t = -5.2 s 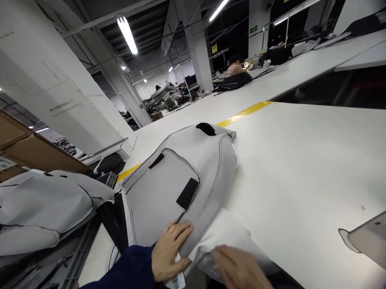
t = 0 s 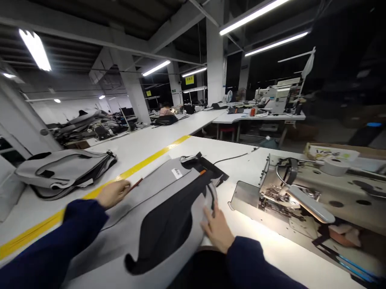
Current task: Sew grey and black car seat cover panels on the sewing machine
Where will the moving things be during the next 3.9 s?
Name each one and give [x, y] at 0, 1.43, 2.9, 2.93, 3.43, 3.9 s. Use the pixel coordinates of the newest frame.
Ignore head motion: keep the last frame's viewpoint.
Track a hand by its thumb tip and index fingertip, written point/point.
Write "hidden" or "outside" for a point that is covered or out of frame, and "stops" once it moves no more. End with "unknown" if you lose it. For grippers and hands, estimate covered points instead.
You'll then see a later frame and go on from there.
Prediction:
grey and black seat cover with orange trim: [157, 221] hidden [150, 198] [150, 198] [140, 192] [157, 189]
grey panel with black edge strip: hidden hidden [183, 195] [177, 197] [168, 198] [197, 215]
right hand: [203, 222]/[203, 208] outside [226, 235]/[217, 212] [226, 221]/[222, 202] [210, 176]/[209, 168] [218, 216]/[212, 208]

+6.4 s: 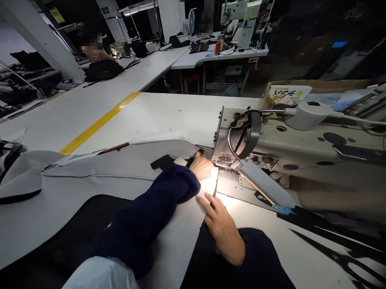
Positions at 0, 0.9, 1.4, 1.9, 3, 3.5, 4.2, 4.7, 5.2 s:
grey panel with black edge strip: [184, 225] [188, 245] [196, 243] [195, 262] [195, 262] [195, 262] [190, 234] stops
small black fabric tab: hidden hidden hidden [244, 203] [218, 204] [220, 201] [215, 171] [216, 167] hidden
left hand: [207, 168]/[211, 166] [212, 193]/[211, 187] [221, 192]/[217, 180] [229, 196]/[231, 211] [219, 199]/[215, 211] [215, 198]/[212, 207] [209, 169]/[207, 174] [211, 164]/[210, 165] [214, 185]/[215, 171]
right hand: [207, 216]/[201, 219] [208, 221]/[202, 220] [269, 193]/[260, 191] [255, 221]/[238, 211] [220, 202]/[225, 219] [226, 198]/[224, 203] [212, 222]/[201, 213] [216, 223]/[204, 214] [221, 233]/[206, 228]

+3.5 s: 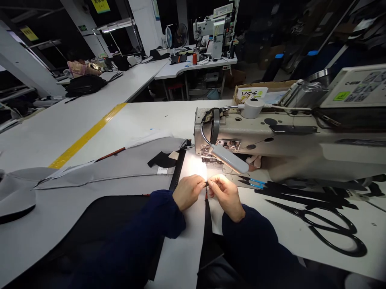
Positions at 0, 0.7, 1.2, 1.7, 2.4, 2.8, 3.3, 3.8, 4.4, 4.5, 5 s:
grey and black seat cover with orange trim: [112, 198] [112, 198] [112, 198] [114, 193] [110, 196] [112, 193] [113, 185] [115, 181] [115, 180] [116, 181] [113, 177]
grey panel with black edge strip: [189, 227] [184, 214] [183, 214] [185, 213] [188, 214] [188, 211] [187, 193] [188, 179] [189, 166] [189, 167] [192, 172]
small black fabric tab: [206, 184] [202, 164] [203, 161] hidden hidden hidden hidden hidden hidden hidden hidden
left hand: [202, 183]/[201, 190] [197, 163]/[196, 167] [199, 158]/[198, 160] [202, 175]/[202, 164] [213, 213]/[201, 190] [210, 216]/[203, 195] [202, 191]/[201, 176] [205, 177]/[200, 163] [203, 198]/[206, 181] [200, 203]/[204, 185] [201, 209]/[206, 199]
right hand: [210, 180]/[209, 185] [203, 204]/[193, 198] [206, 204]/[196, 199] [210, 210]/[198, 209] [194, 234]/[189, 236] [196, 240]/[192, 240] [195, 223]/[191, 209] [197, 207]/[194, 196] [196, 192]/[193, 193] [196, 192]/[194, 191] [204, 210]/[198, 206]

